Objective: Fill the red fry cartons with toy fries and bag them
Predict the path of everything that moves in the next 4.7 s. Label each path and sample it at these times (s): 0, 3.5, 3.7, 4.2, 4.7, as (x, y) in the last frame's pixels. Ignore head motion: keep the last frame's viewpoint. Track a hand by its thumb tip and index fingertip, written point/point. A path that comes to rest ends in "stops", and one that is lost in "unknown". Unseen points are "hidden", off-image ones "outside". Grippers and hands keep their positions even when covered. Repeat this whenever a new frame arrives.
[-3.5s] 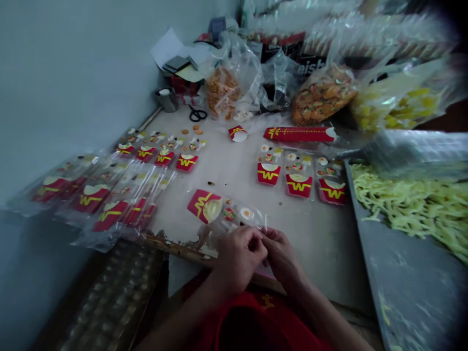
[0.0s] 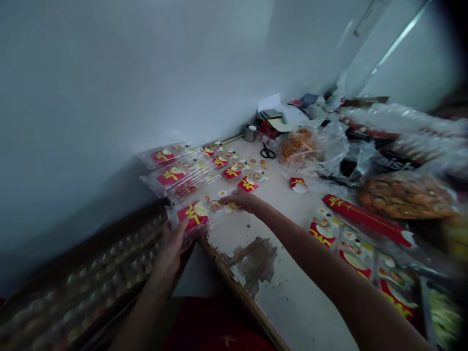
stack of bagged toy fry sets: (203, 212) (174, 174) (174, 178) (148, 189) (116, 202)
left hand: (188, 217)/(179, 216) (164, 174)/(165, 178) (166, 174)/(168, 179) unknown

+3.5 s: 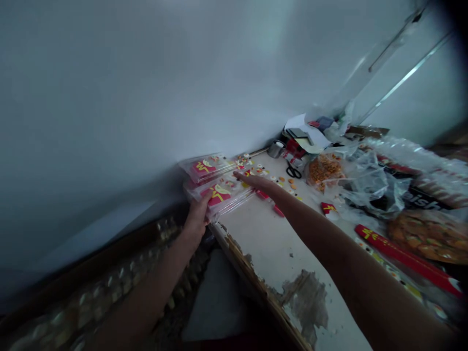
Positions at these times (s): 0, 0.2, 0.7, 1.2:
stack of bagged toy fry sets: (227, 193) (225, 197) (204, 208) (178, 223)

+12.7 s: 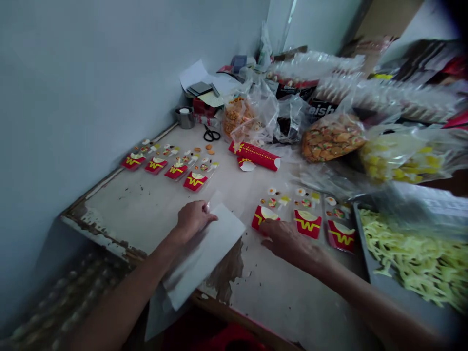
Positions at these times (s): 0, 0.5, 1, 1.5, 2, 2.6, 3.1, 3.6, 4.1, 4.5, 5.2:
stack of clear plastic bags: (203, 253) (202, 239) (205, 246) (210, 248) (212, 243) (209, 252) (211, 251) (215, 245) stops
clear tray with red fry carton and toy food: (269, 212) (265, 221) (290, 199) (297, 209) (298, 213) (309, 217) (300, 217) (286, 218) (285, 218) (282, 218) (278, 236)
left hand: (215, 218)/(204, 212) (218, 207)/(218, 210) (232, 212)/(225, 213) (238, 212)/(232, 214) (244, 208)/(240, 211) (248, 223)/(244, 227) (255, 225)/(246, 216) (257, 234)/(248, 215) (250, 233)/(243, 217) (254, 223)/(246, 220) (248, 217)/(240, 215)
right hand: (268, 237)/(265, 234) (277, 225)/(248, 211) (282, 209)/(280, 170) (288, 220)/(285, 182) (291, 223)/(288, 184) (297, 229)/(300, 186) (294, 226)/(294, 186) (281, 224)/(285, 187) (281, 224)/(281, 187) (277, 226)/(279, 191) (274, 245)/(265, 208)

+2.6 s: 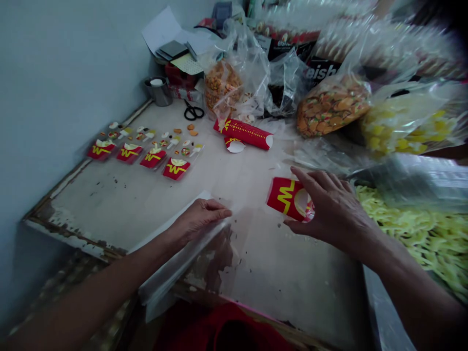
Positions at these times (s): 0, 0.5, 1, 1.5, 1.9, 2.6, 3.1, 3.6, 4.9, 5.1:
stack of clear plastic bags: (183, 255) (186, 254) (191, 245) (190, 247) (191, 244) (192, 247) (176, 265) (161, 287) (155, 270) (181, 248)
clear tray with red fry carton and toy food: (301, 202) (291, 203) (276, 204) (275, 204) (272, 204) (266, 224) (257, 237) (226, 234) (205, 205) (235, 177)
left hand: (232, 213)/(230, 218) (241, 216)/(232, 205) (244, 224)/(234, 204) (237, 224)/(229, 206) (241, 212)/(232, 209) (234, 207)/(226, 205) (230, 227)/(233, 223) (204, 228)/(212, 211) (231, 247)/(234, 240) (197, 211)/(188, 198)
right hand: (288, 216)/(292, 168) (285, 213)/(284, 169) (271, 211)/(275, 170) (270, 211)/(270, 170) (266, 214)/(267, 174) (263, 233)/(253, 195) (258, 254)/(240, 216) (219, 270)/(231, 222) (240, 232)/(243, 234) (262, 184)/(269, 188)

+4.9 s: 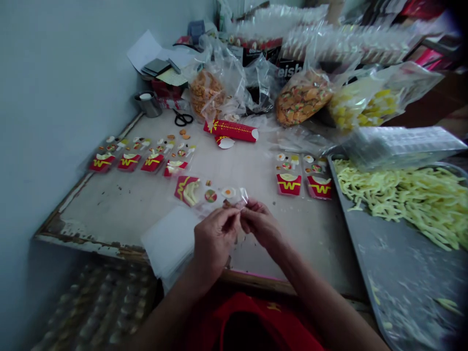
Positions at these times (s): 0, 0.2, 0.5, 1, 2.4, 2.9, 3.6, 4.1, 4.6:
stack of clear plastic bags: (172, 244) (191, 231) (189, 234) (189, 231) (192, 237) (195, 237) (187, 236) (185, 246) (178, 242)
clear tray with red fry carton and toy food: (206, 194) (229, 168) (234, 156) stops
clear tray with red fry carton and toy food: (288, 175) (288, 175) (289, 175) (267, 203) (266, 180) (260, 194) (252, 218) (228, 219) (232, 220)
left hand: (233, 217)/(235, 214) (199, 199)/(190, 190) (197, 198)/(190, 197) (200, 201)/(200, 204) (231, 209)/(221, 205) (227, 200)/(221, 194) (225, 208)/(229, 205) (200, 217)/(207, 211) (208, 215)/(212, 210)
right hand: (238, 204)/(242, 208) (252, 167)/(259, 170) (281, 174)/(283, 171) (274, 229)/(258, 205) (261, 188)/(259, 152) (257, 200)/(248, 167) (251, 232)/(236, 199) (233, 245)/(237, 206) (242, 242)/(248, 213)

